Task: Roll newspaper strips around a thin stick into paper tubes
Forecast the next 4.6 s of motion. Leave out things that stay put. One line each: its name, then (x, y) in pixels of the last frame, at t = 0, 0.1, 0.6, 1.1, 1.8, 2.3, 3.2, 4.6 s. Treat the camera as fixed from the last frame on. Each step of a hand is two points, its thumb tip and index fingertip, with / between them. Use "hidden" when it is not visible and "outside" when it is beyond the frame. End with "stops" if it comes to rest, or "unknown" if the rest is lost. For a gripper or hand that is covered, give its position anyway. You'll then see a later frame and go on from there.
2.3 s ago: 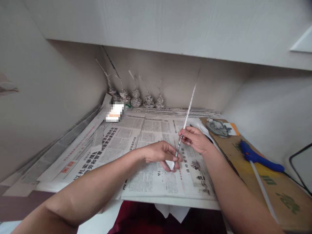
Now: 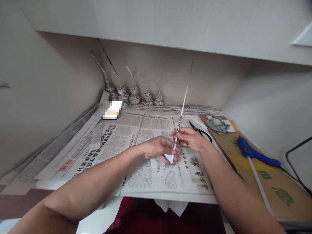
long thin rolled newspaper tube: (183, 110) (183, 109) (183, 111) (184, 110) (185, 110) (186, 107) (208, 109) (198, 153)
left hand: (178, 154)/(181, 155) (178, 155)/(182, 155) (178, 154)/(181, 154) (177, 155)/(181, 155) (177, 154)/(180, 152) (177, 153)/(180, 152) (167, 139)/(169, 137) (138, 113)/(139, 115)
right hand: (176, 133)/(173, 135) (175, 134)/(174, 137) (177, 130)/(177, 134) (177, 131)/(175, 133) (174, 132)/(176, 135) (175, 130)/(175, 134) (178, 125)/(179, 128) (202, 165)/(203, 153)

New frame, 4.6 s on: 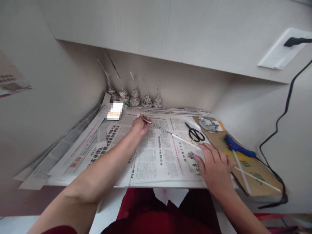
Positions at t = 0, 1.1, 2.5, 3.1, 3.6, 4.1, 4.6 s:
long thin rolled newspaper tube: (195, 147) (178, 164) (176, 164) (176, 164) (177, 165) (177, 166) (178, 158)
left hand: (141, 114)/(143, 116) (142, 114)/(142, 116) (147, 114)/(148, 116) (150, 115)/(151, 119) (153, 116)/(154, 121) (155, 116)/(155, 122) (155, 115)/(158, 121)
right hand: (198, 156)/(199, 146) (182, 163)/(182, 173) (168, 146)/(166, 154) (164, 142)/(163, 149) (162, 138)/(164, 146) (161, 134)/(162, 140) (161, 136)/(163, 140)

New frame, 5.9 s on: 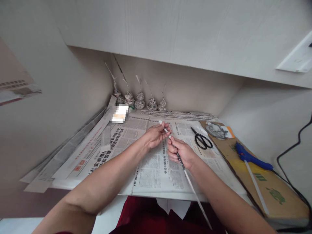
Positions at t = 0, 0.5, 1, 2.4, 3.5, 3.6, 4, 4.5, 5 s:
long thin rolled newspaper tube: (186, 174) (187, 176) (185, 176) (186, 163) (183, 169) (183, 169) (184, 168) (184, 167) (185, 171)
left hand: (164, 124)/(168, 126) (165, 124)/(168, 127) (165, 124)/(168, 129) (152, 114)/(153, 120) (152, 116)/(152, 121) (152, 116)/(152, 121) (153, 117)/(153, 122) (153, 117)/(155, 123) (155, 116)/(157, 123)
right hand: (170, 137)/(170, 144) (168, 138)/(168, 144) (166, 141)/(166, 148) (187, 166)/(187, 175) (182, 168)/(179, 173) (181, 168)/(181, 175) (179, 162)/(177, 166) (175, 155)/(173, 161) (171, 148)/(168, 154)

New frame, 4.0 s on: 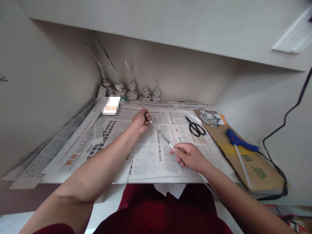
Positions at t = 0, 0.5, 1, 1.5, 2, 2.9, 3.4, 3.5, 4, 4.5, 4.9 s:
long thin rolled newspaper tube: (178, 155) (178, 154) (179, 157) (177, 158) (176, 160) (179, 156) (180, 150) (179, 150) (180, 148) (178, 148) (181, 146)
left hand: (146, 107)/(147, 111) (146, 106)/(148, 113) (148, 105)/(150, 112) (151, 105)/(153, 113) (156, 108)/(157, 115) (149, 107)/(152, 113) (144, 105)/(148, 110) (143, 105)/(146, 110) (140, 104)/(144, 109) (137, 104)/(141, 108) (134, 103)/(138, 107)
right hand: (173, 149)/(172, 154) (169, 143)/(168, 149) (165, 137)/(162, 142) (161, 128)/(157, 135) (159, 126)/(157, 133) (195, 115)/(198, 113) unknown

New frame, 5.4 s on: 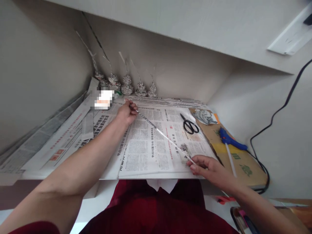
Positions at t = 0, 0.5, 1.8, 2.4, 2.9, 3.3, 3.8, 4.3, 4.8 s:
long thin rolled newspaper tube: (173, 144) (173, 146) (172, 151) (170, 149) (170, 148) (170, 150) (169, 150) (169, 149) (170, 143)
left hand: (127, 98)/(131, 102) (129, 98)/(133, 104) (133, 100)/(136, 104) (136, 100)/(137, 105) (136, 100)/(138, 106) (137, 99)/(139, 105) (139, 100)/(141, 107) (139, 100)/(141, 107) (130, 98)/(134, 103)
right hand: (191, 164)/(192, 169) (186, 160)/(185, 164) (174, 150)/(169, 157) (166, 146)/(166, 151) (163, 141)/(163, 146) (162, 134)/(158, 141) (157, 137)/(157, 142) (157, 135)/(155, 139) (176, 154)/(179, 154)

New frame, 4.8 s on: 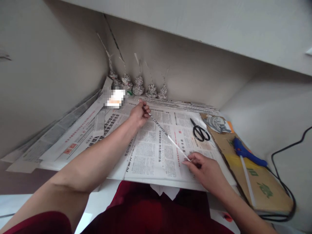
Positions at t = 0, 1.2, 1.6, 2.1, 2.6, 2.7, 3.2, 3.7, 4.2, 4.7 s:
long thin rolled newspaper tube: (179, 149) (183, 155) (184, 162) (185, 161) (183, 164) (183, 164) (182, 165) (179, 160) (186, 160) (189, 160)
left hand: (142, 99)/(145, 104) (157, 109)/(159, 112) (162, 113)/(165, 117) (164, 114)/(166, 118) (166, 115)/(168, 119) (166, 115)/(168, 119) (169, 117)/(171, 120) (167, 115)/(170, 120) (168, 117)/(170, 121) (170, 122)/(172, 121)
right hand: (185, 162)/(188, 162) (177, 145)/(174, 152) (171, 133)/(168, 141) (172, 136)/(170, 143) (171, 132)/(170, 141) (171, 131)/(169, 140) (171, 129)/(167, 137) (168, 126)/(166, 134) (170, 129)/(167, 135) (173, 127)/(170, 135)

